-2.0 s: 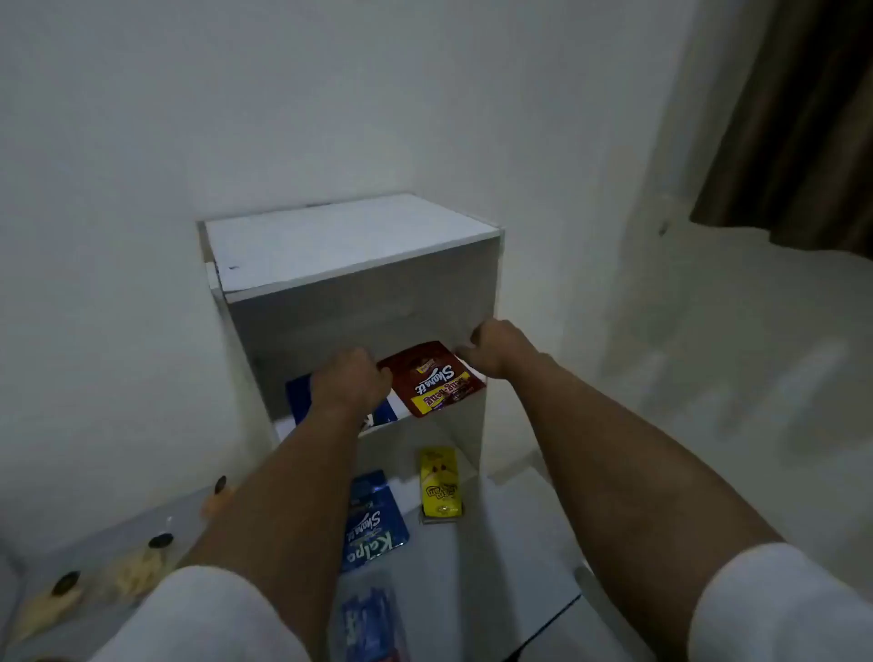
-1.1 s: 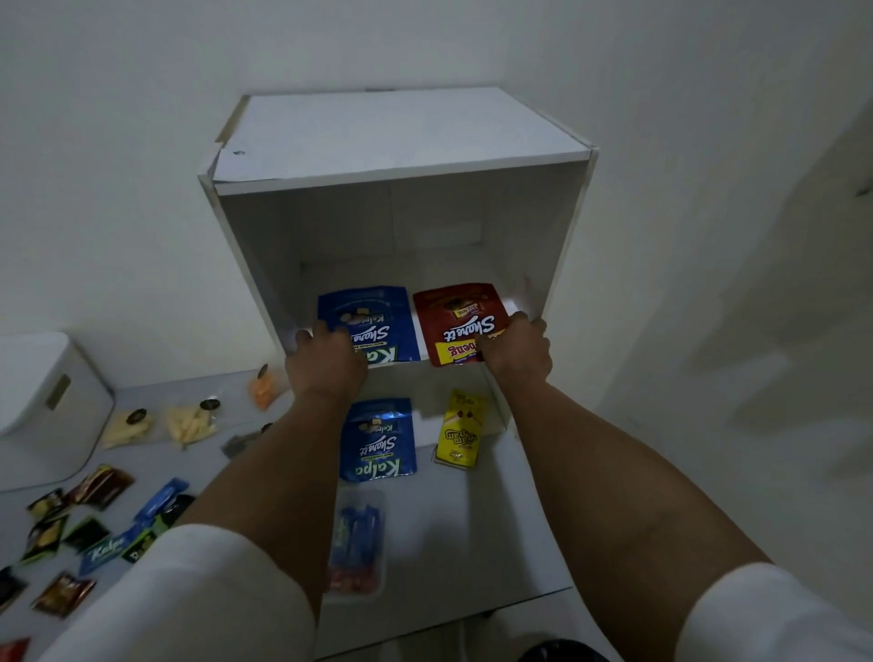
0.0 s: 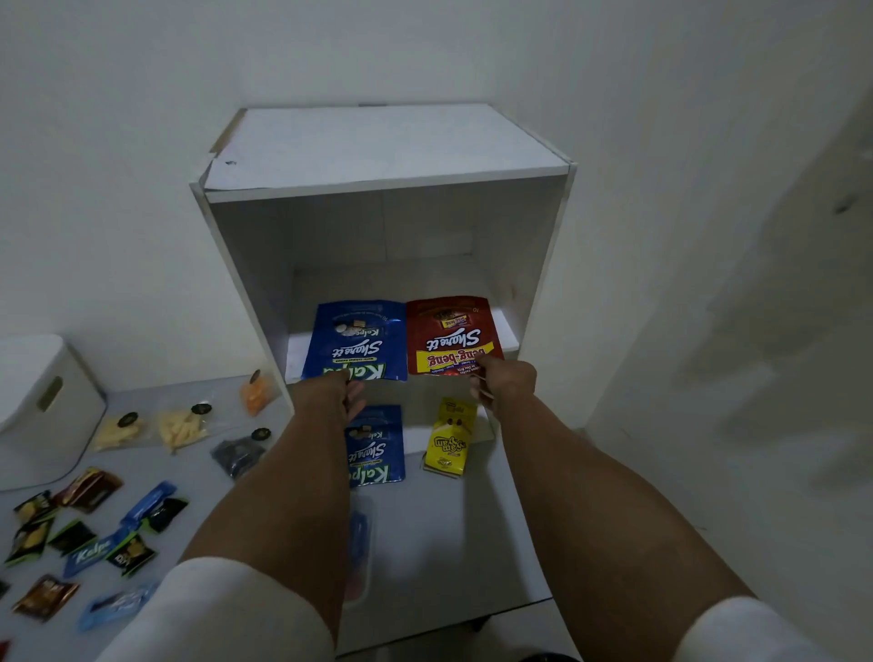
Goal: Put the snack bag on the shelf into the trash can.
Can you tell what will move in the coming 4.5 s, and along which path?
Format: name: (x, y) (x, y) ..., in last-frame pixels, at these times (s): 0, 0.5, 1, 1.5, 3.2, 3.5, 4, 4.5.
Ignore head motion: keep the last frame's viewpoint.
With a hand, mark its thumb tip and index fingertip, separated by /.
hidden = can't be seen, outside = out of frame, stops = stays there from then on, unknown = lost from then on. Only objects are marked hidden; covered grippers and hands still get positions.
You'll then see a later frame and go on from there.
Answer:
blue Kalpa snack pouch: (357, 340) (358, 361) (381, 385) (444, 481) outside stops
red Beng-Beng snack pouch: (452, 336) (455, 346) (465, 377) (535, 542) hidden hidden hidden hidden
left hand: (355, 371)/(352, 379) (334, 386)/(330, 394) (360, 441)/(362, 428) (388, 577)/(411, 543) outside (462, 654)/outside (359, 503)/(354, 505) (361, 466)/(345, 463)
right hand: (474, 360)/(479, 371) (481, 376)/(482, 368) (493, 417)/(487, 402) (562, 609)/(557, 580) outside outside (448, 537)/(459, 527) (449, 435)/(472, 459)

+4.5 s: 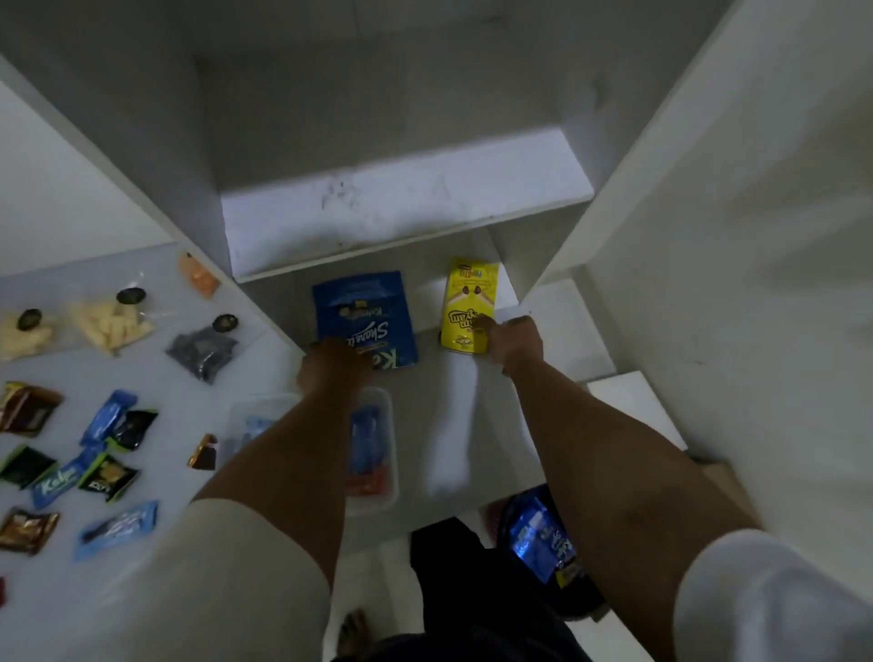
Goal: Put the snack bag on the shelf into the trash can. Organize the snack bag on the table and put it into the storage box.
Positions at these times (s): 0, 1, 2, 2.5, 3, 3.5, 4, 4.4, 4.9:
blue Kalpa snack pouch: (364, 319) (391, 314) (568, 510) (555, 552) (540, 533) (540, 533) hidden hidden hidden
yellow snack packet: (468, 307) (469, 315) outside outside outside hidden hidden hidden hidden
left hand: (366, 358)/(344, 353) (357, 337)/(361, 339) outside (620, 653)/(623, 661) (626, 610)/(617, 597) (400, 589)/(397, 570) (1, 657)/(24, 641) outside (20, 349)/(45, 357)
right hand: (474, 315)/(497, 335) (470, 329)/(479, 337) outside outside outside (518, 580)/(524, 577) (204, 585)/(210, 582) (111, 447)/(114, 449) (78, 310)/(71, 308)

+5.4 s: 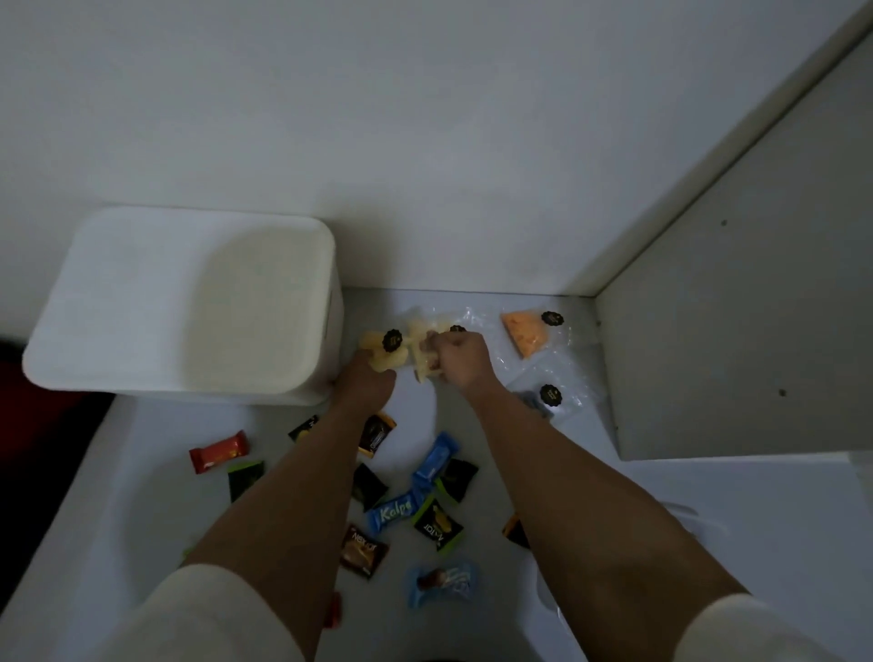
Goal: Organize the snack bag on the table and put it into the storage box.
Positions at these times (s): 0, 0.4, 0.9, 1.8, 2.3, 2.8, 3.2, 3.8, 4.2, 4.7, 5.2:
small clear bag of yellow snacks: (386, 348) (385, 382) (384, 461) (365, 557) (338, 600) (332, 622) (306, 605) (296, 587) (315, 585) (310, 565) (322, 583)
left hand: (391, 369)/(379, 363) (409, 351)/(392, 391) (395, 499)/(371, 525) (327, 469)/(348, 493) (323, 509)/(335, 537) (318, 536)/(334, 550) (283, 521)/(299, 534) (278, 513)/(292, 525) (305, 527)/(312, 521) (271, 485)/(301, 495) (278, 498)/(315, 505)
right hand: (428, 339)/(424, 358) (415, 383)/(418, 383) (409, 480)/(438, 432) (411, 521)/(419, 498) (378, 560)/(386, 539) (355, 566)/(354, 578) (343, 563)/(342, 556) (348, 545)/(339, 547) (359, 546)/(357, 526) (388, 527)/(378, 525) (343, 533)/(356, 534)

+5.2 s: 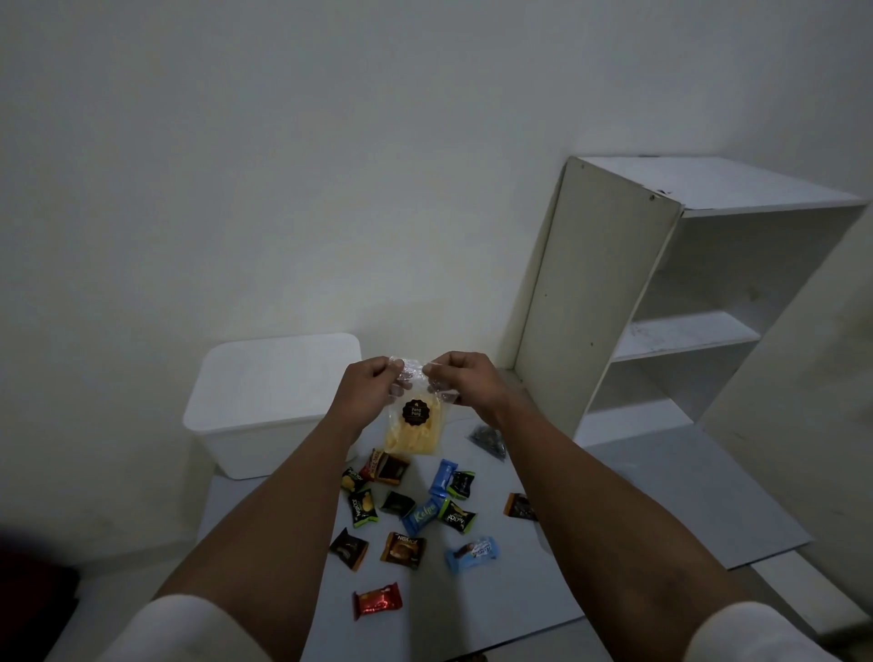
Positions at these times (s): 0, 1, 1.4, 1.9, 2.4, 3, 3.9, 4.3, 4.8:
small clear bag of yellow snacks: (415, 418) (421, 422) (419, 430) (429, 444) (404, 370) (382, 378) stops
left hand: (397, 361)/(409, 372) (405, 368)/(417, 379) (404, 374)/(417, 386) (417, 398)/(424, 407) (400, 375)/(403, 381) (388, 381)/(374, 393) (420, 410)/(411, 408) stops
right hand: (424, 371)/(428, 377) (434, 378)/(436, 384) (427, 384)/(431, 390) (450, 430)/(448, 431) (420, 358)/(416, 355) (413, 361)/(408, 359) (446, 408)/(466, 402) (459, 404)/(465, 406) (470, 409)/(474, 407)

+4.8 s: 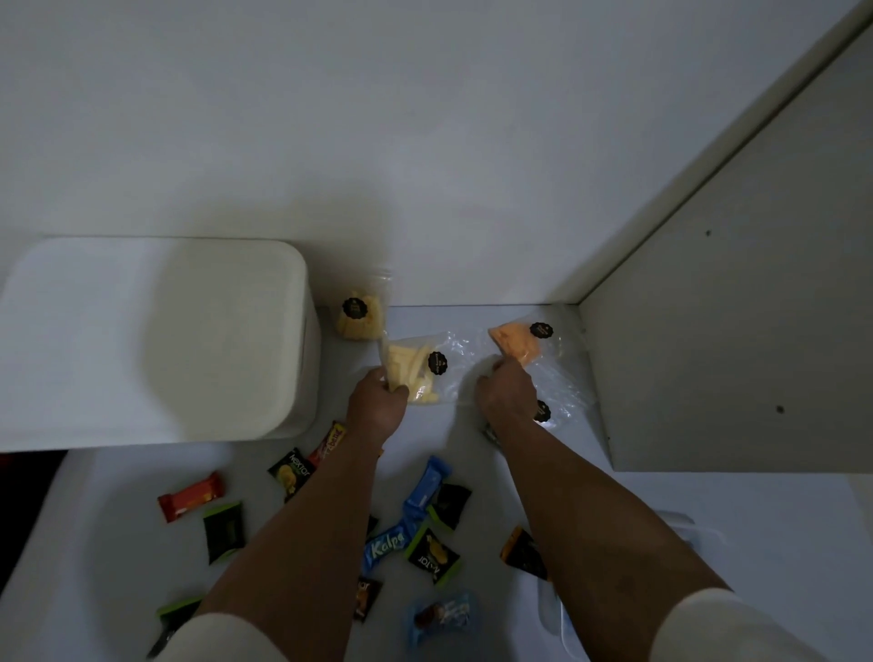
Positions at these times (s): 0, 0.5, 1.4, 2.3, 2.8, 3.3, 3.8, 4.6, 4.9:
larger clear bag of yellow snack sticks: (419, 370) (416, 372) (420, 441) (451, 608) outside outside outside outside outside
left hand: (402, 388)/(393, 375) (399, 390)/(392, 381) (416, 428)/(407, 448) (432, 601)/(402, 622) (541, 572)/(545, 545) (587, 609)/(584, 614) (583, 622)/(566, 641) (422, 604)/(429, 640) (385, 608)/(389, 615)
right hand: (490, 378)/(499, 370) (499, 378)/(503, 381) (422, 454)/(426, 477) (525, 595)/(512, 547) (618, 562)/(579, 563) (677, 625)/(660, 580) (627, 649)/(628, 638) (512, 639)/(516, 625) outside/(439, 635)

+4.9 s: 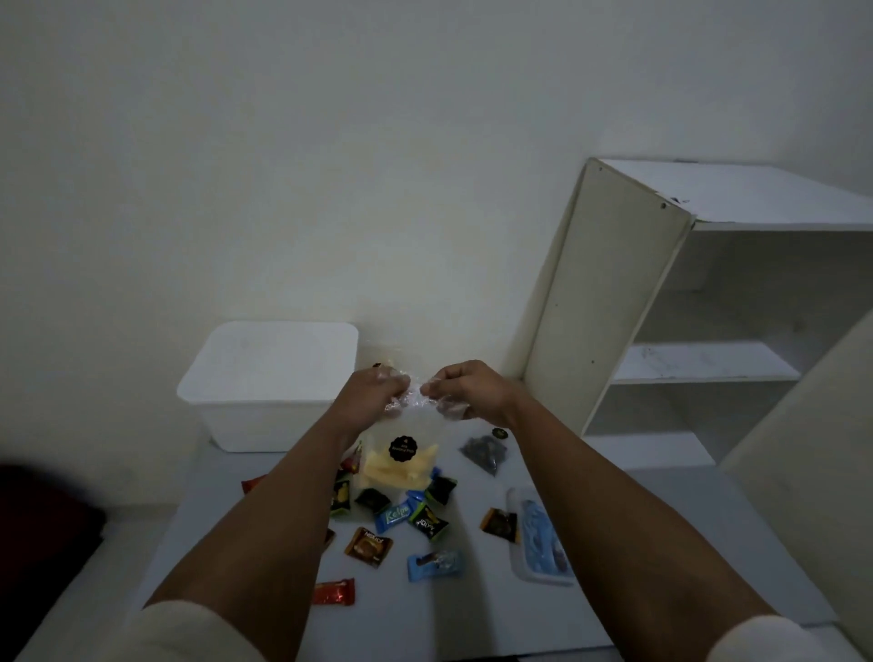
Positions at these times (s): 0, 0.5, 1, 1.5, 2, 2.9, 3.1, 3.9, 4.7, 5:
larger clear bag of yellow snack sticks: (401, 455) (396, 435) (398, 428) (396, 445) (396, 444) (395, 450) (400, 451) (397, 461) (393, 454) (391, 456)
left hand: (407, 378)/(408, 390) (385, 368)/(392, 381) (382, 364)/(389, 374) (386, 378)/(394, 389) (380, 376)/(390, 388) (383, 378)/(393, 391) (391, 378)/(395, 388) (411, 388)/(414, 400) (392, 377)/(395, 397) (382, 383)/(388, 405)
right hand: (425, 390)/(427, 395) (432, 376)/(433, 382) (440, 367)/(442, 375) (424, 386)/(427, 390) (427, 380)/(425, 385) (421, 383)/(424, 388) (423, 386)/(426, 391) (421, 396)/(424, 401) (441, 399)/(448, 408) (440, 407)/(447, 418)

